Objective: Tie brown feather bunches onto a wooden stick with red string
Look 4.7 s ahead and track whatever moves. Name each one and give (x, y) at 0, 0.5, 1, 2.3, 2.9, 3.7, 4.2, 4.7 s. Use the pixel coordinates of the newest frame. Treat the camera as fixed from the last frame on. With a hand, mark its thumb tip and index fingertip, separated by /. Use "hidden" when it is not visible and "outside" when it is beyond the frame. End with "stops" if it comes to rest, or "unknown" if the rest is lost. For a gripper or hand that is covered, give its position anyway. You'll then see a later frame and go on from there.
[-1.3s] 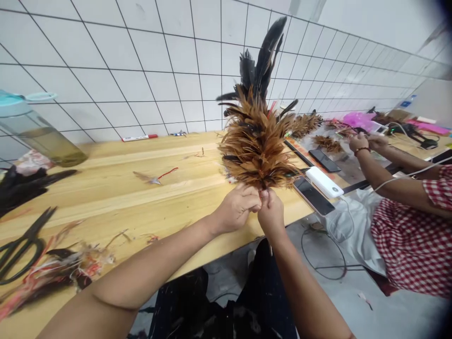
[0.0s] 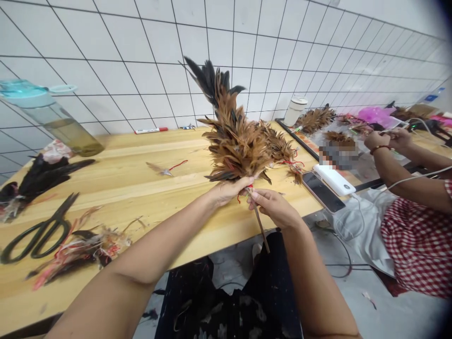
feather duster on wooden stick: (237, 146) (252, 146) (256, 136) (240, 143) (244, 144) (263, 144) (284, 145) (306, 147)
left hand: (255, 179)/(250, 190) (259, 189)/(253, 203) (265, 185)/(259, 190) (259, 182)/(256, 184) (251, 178)/(245, 193) (252, 183)/(248, 192) (250, 180)/(247, 188) (254, 182)/(253, 189)
right hand: (249, 193)/(247, 202) (258, 193)/(255, 205) (261, 183)/(252, 186) (258, 184)/(252, 187) (249, 178)/(243, 189) (255, 173)/(255, 179) (281, 176)/(275, 182) (287, 182)/(284, 187)

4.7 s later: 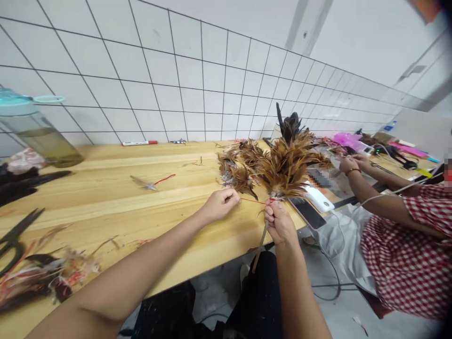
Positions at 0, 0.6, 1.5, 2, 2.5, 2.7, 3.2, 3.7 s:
feather duster on wooden stick: (287, 167) (276, 169) (278, 168) (276, 167) (276, 170) (274, 169) (277, 172) (279, 175)
small brown feather bunch: hidden (228, 163) (218, 165) (229, 157) (216, 167) (213, 168) stops
left hand: (240, 198)/(239, 204) (228, 184)/(228, 180) (215, 173)/(217, 167) (230, 167)/(233, 164) (227, 173)/(228, 172) (219, 179)/(218, 179) (216, 199)/(217, 197) (166, 232)/(172, 227)
right hand: (271, 199)/(269, 203) (270, 188)/(269, 193) (270, 189)/(268, 193) (270, 188)/(266, 194) (271, 188)/(263, 196) (270, 189)/(262, 196) (269, 189)/(264, 196) (270, 190)/(269, 196)

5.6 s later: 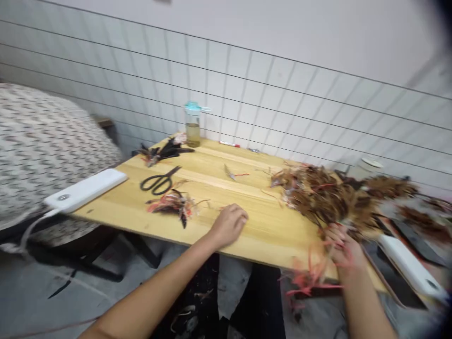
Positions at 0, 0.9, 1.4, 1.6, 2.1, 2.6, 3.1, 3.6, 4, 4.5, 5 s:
feather duster on wooden stick: hidden (353, 209) (358, 211) (372, 206) (347, 173) (336, 174) (340, 172) (342, 166) (334, 167) (322, 170) (310, 175)
long red string: (305, 276) (250, 187) (195, 155) (214, 167) (254, 190) (227, 178) (225, 179) (219, 180) (223, 179) stops
left hand: (245, 220)/(249, 220) (205, 181)/(204, 182) (156, 141)/(156, 128) unknown

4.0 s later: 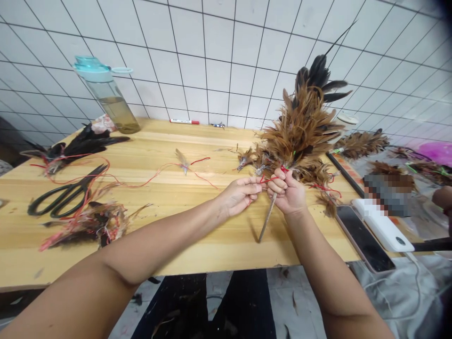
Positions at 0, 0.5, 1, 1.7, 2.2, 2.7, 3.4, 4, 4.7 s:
feather duster on wooden stick: (302, 130) (289, 137) (277, 146) (270, 149) (263, 152) (263, 155) stops
left hand: (264, 189)/(264, 183) (260, 177)/(255, 179) (257, 177)/(256, 176) (245, 173)/(250, 175) (252, 179)/(255, 181) (252, 180)/(255, 183) (253, 173)/(255, 174) (252, 185)/(251, 184) (250, 181)/(246, 179)
right hand: (288, 167)/(284, 180) (280, 167)/(279, 180) (272, 169)/(273, 180) (268, 170)/(267, 182) (260, 172)/(258, 182) (256, 176)/(259, 183) stops

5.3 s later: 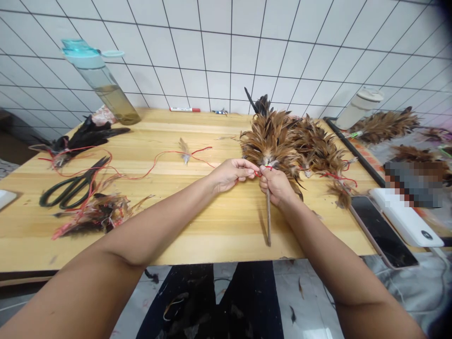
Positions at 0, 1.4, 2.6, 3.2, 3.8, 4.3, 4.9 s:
feather duster on wooden stick: (268, 141) (263, 141) (269, 139) (274, 140) (272, 139) (274, 135) (292, 117)
left hand: (256, 174)/(257, 170) (255, 173)/(255, 171) (248, 165)/(249, 168) (251, 170)/(253, 174) (248, 169)/(245, 174) (247, 167)/(246, 172) (246, 161)/(247, 164)
right hand: (257, 164)/(264, 173) (252, 172)/(262, 175) (258, 172)/(267, 174) (263, 169)/(270, 171) (261, 168)/(268, 172) (272, 159)/(269, 170) (290, 154)/(279, 166)

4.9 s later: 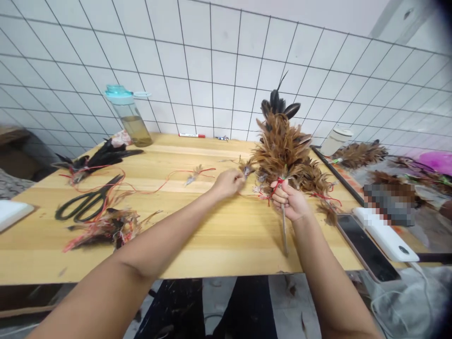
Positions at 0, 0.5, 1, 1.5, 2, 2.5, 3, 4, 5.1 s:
feather duster on wooden stick: (281, 149) (273, 158) (270, 158) (270, 161) (270, 158) (273, 157) (282, 156) (289, 157) (273, 159)
small brown feather bunch: (246, 169) (247, 166) (260, 171) (263, 173) (264, 172) hidden hidden hidden hidden
left hand: (245, 181)/(246, 185) (249, 174)/(246, 176) (270, 182)/(262, 183) (272, 187)/(264, 187) (274, 186)/(266, 186) (275, 186)/(271, 192) (268, 185)/(265, 190) (266, 184)/(264, 191) (274, 185)/(270, 192)
right hand: (281, 177)/(273, 186) (272, 179)/(264, 186) (273, 181)/(274, 194) (272, 182)/(269, 194) (272, 183)/(267, 192) (273, 187)/(271, 196) (275, 183)/(274, 191) (275, 184)/(272, 189) (270, 189)/(268, 196)

